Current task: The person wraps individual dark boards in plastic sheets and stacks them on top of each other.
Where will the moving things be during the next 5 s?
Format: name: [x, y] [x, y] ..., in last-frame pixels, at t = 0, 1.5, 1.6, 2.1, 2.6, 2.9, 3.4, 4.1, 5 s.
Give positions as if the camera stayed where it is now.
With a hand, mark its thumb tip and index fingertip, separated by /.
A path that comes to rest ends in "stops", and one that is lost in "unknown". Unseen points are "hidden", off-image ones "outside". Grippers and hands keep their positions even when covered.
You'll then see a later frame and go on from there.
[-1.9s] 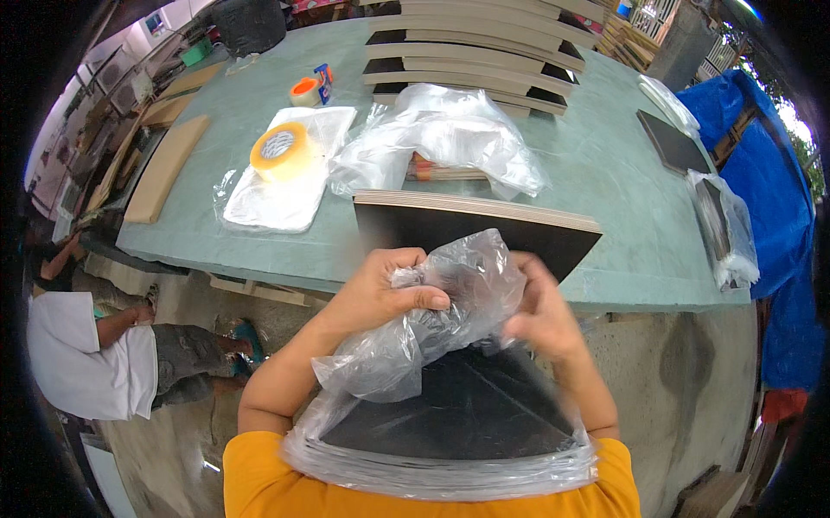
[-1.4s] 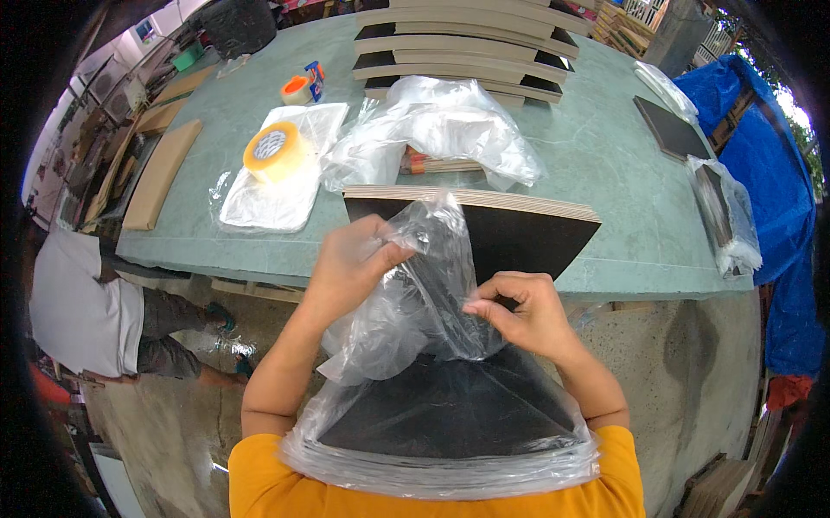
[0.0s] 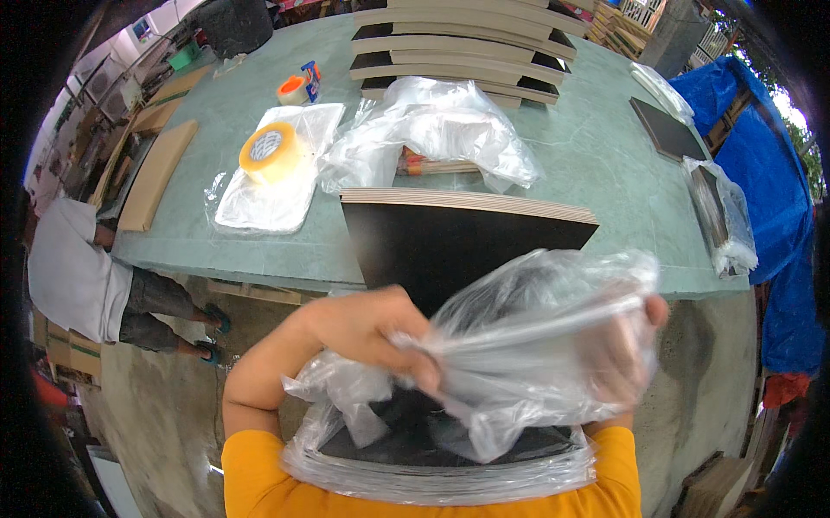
dark board with white back: [460, 253] [504, 270] [501, 279] [474, 321] [473, 389] [472, 390] [452, 416] stops
bunch of clear plastic bags: [344, 386] [307, 284] [305, 285] [311, 295] [335, 316] [349, 303] [380, 265] [432, 285] [438, 285]
clear plastic bag: [538, 343] [504, 302] [501, 296] [474, 324] [473, 392] [472, 396] [452, 419] stops
left hand: [427, 368]/[446, 358] [364, 274]/[389, 243] [363, 275]/[383, 240] [409, 292]/[408, 277] [409, 317]/[393, 299] [446, 414]/[461, 400] [518, 239]/[511, 190] [413, 239]/[418, 226] [473, 304]/[466, 286]
right hand: [485, 418]/[478, 399] [635, 307]/[636, 283] [632, 310]/[642, 291] [532, 311]/[527, 305] [527, 329]/[525, 322] [560, 423]/[505, 397] [467, 276]/[467, 262] [513, 287]/[511, 280] [484, 289]/[482, 292]

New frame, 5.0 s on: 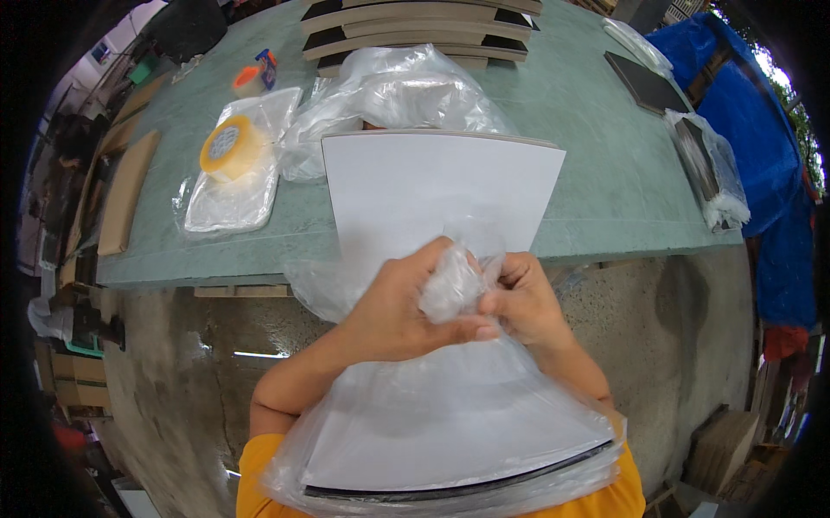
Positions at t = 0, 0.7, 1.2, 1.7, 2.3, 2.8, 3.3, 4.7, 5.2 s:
dark board with white back: [441, 214] [441, 214] [441, 214] [441, 214] [441, 214] [441, 214] [441, 214] [453, 333] [428, 387]
bunch of clear plastic bags: [434, 285] [317, 253] [349, 274] [334, 283] [312, 254] [309, 308] [285, 253] [281, 274] [292, 335]
clear plastic bag: hidden [435, 292] [460, 292] [476, 289] [507, 252] [526, 304] [445, 273] [454, 336] [429, 392]
left hand: [469, 304]/[462, 286] [377, 269]/[372, 259] [441, 289]/[417, 288] [476, 312]/[466, 290] [489, 302]/[496, 268] [399, 357]/[421, 334] [362, 335]/[360, 331] [342, 317]/[350, 312] [372, 438]/[399, 428]
right hand: [481, 288]/[478, 291] [495, 324]/[493, 325] [498, 321]/[497, 320] [497, 284]/[492, 267] [553, 241]/[553, 192] [539, 363]/[502, 337] [546, 271]/[559, 258] [522, 298]/[511, 300] [542, 420]/[484, 416]

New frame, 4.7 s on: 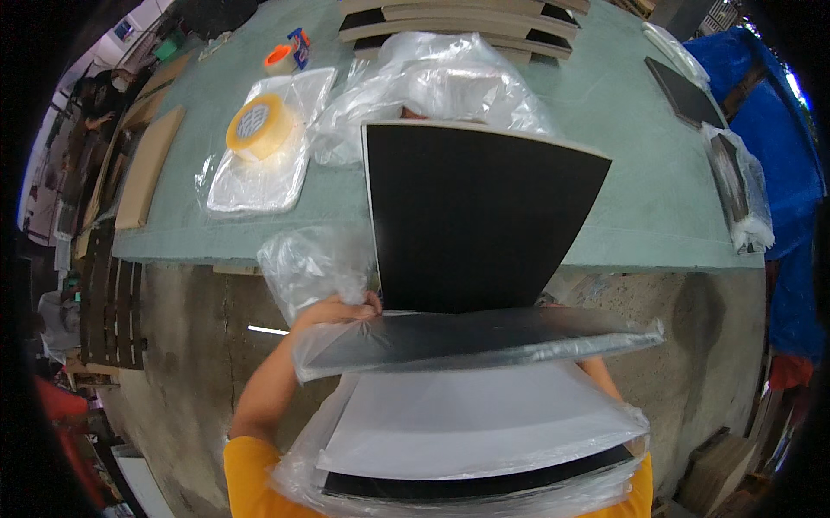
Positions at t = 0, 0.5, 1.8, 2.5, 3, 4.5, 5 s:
dark board with white back: [480, 339] [459, 394] [459, 418] stops
bunch of clear plastic bags: [311, 265] [325, 333] [416, 312] [413, 293] [342, 268] [385, 339] [368, 249]
clear plastic bag: [480, 342] [460, 400] [459, 420] stops
clear plastic bag: hidden hidden [490, 287] [481, 269] [518, 300] [537, 350] [510, 297]
left hand: [372, 314]/[379, 310] [399, 442]/[427, 434] [477, 282]/[459, 277] [439, 249]/[426, 241] [513, 285]/[519, 261] [518, 369]/[507, 349] [435, 347]/[430, 342]
right hand: [548, 310]/[537, 310] [565, 434]/[509, 426] [500, 367]/[487, 340] [559, 246]/[552, 255] [601, 237]/[597, 229] [544, 288]/[547, 276] [573, 319]/[571, 314]

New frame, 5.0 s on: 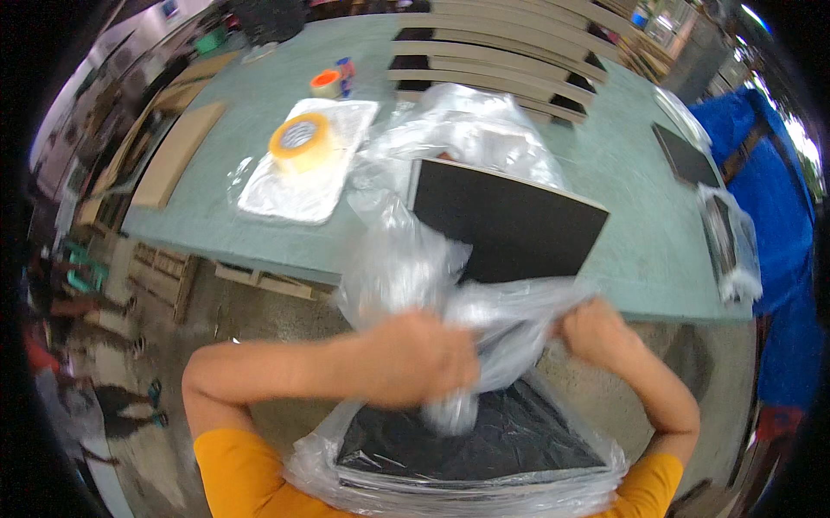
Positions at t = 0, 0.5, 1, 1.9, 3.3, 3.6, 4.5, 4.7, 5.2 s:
dark board with white back: [506, 240] [506, 240] [485, 284] [513, 363] [464, 416] stops
bunch of clear plastic bags: [396, 265] [390, 279] [383, 254] [349, 310] [414, 282] [481, 281] [411, 330] [324, 315] [361, 318]
clear plastic bag: [512, 324] [496, 245] [516, 243] [512, 367] [464, 419] stops
clear plastic bag: hidden hidden hidden hidden hidden hidden [553, 325] [519, 327] [438, 296]
left hand: [441, 360]/[437, 356] [381, 245]/[378, 221] [381, 218]/[414, 185] [396, 343]/[396, 340] [482, 295]/[481, 272] [501, 306]/[490, 282] [422, 336]/[418, 321] [349, 275]/[333, 281] [382, 277]/[383, 282]
right hand: [564, 355]/[563, 351] [615, 256]/[619, 243] [630, 281]/[624, 246] [519, 364]/[519, 364] [498, 315]/[505, 294] [529, 280]/[527, 264] [562, 288]/[560, 286] [544, 304]/[544, 299] [516, 287]/[503, 302]

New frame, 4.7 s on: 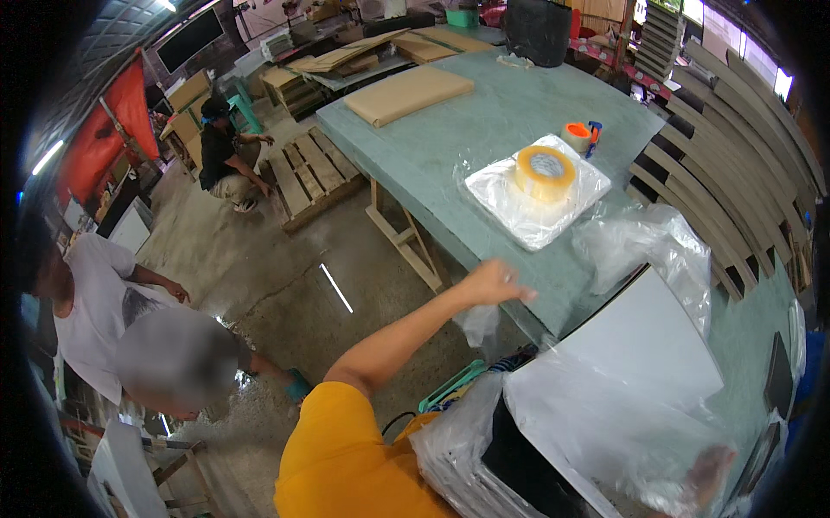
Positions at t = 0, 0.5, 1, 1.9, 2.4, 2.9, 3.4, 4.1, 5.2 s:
dark board with white back: [635, 356] [635, 356] [635, 356] [635, 356] [635, 356] [625, 370] [570, 443] [482, 498] [546, 468]
bunch of clear plastic bags: [480, 321] [538, 348] [594, 323] [540, 289] [526, 302] [566, 320] [549, 315] [480, 362] [587, 401]
clear plastic bag: [622, 427] [605, 368] [660, 373] [591, 418] [599, 398] [670, 342] [590, 427] [486, 499] [544, 470]
left hand: [526, 305]/[507, 300] [574, 329]/[569, 333] [645, 403]/[636, 393] [569, 349]/[575, 341] [515, 383]/[506, 367] [595, 269]/[645, 261] [527, 351]/[540, 349] [507, 386]/[488, 379] [630, 415]/[651, 379]
right hand: [651, 419]/[651, 417] [650, 395]/[633, 401] [684, 404]/[681, 396] [594, 486]/[596, 486] [652, 444]/[654, 434] [701, 414]/[724, 373] [633, 480]/[631, 472] [580, 469]/[571, 470] [606, 411]/[613, 394]

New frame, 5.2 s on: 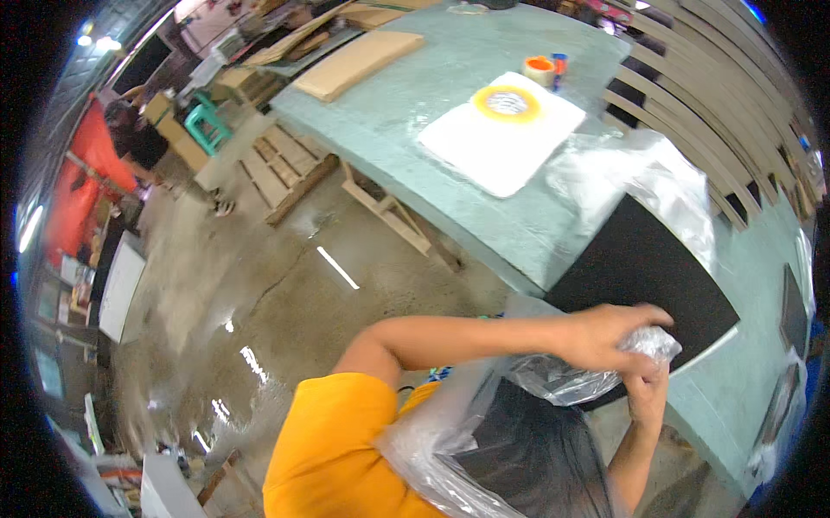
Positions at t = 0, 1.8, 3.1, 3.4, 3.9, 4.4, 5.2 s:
dark board with white back: [635, 285] [635, 285] [619, 326] [580, 380] [604, 356] [495, 448] [506, 434]
bunch of clear plastic bags: [590, 363] [631, 407] [661, 292] [626, 366] [607, 356] [498, 455] [514, 440]
crumpled heap of clear plastic bags: [633, 175] [633, 175] [633, 175] [633, 175] [633, 175] [633, 175] [663, 170]
left hand: [638, 380]/[660, 335] [647, 405]/[635, 406] [582, 220]/[619, 215] [556, 308]/[582, 295] [519, 306]/[522, 310] [513, 370]/[522, 364] [684, 118]/[687, 112]
right hand: [613, 373]/[619, 352] [608, 394]/[612, 381] [726, 373]/[735, 349] [707, 434]/[713, 423] [663, 413]/[658, 406] [550, 418]/[545, 402] [546, 438]/[541, 404]

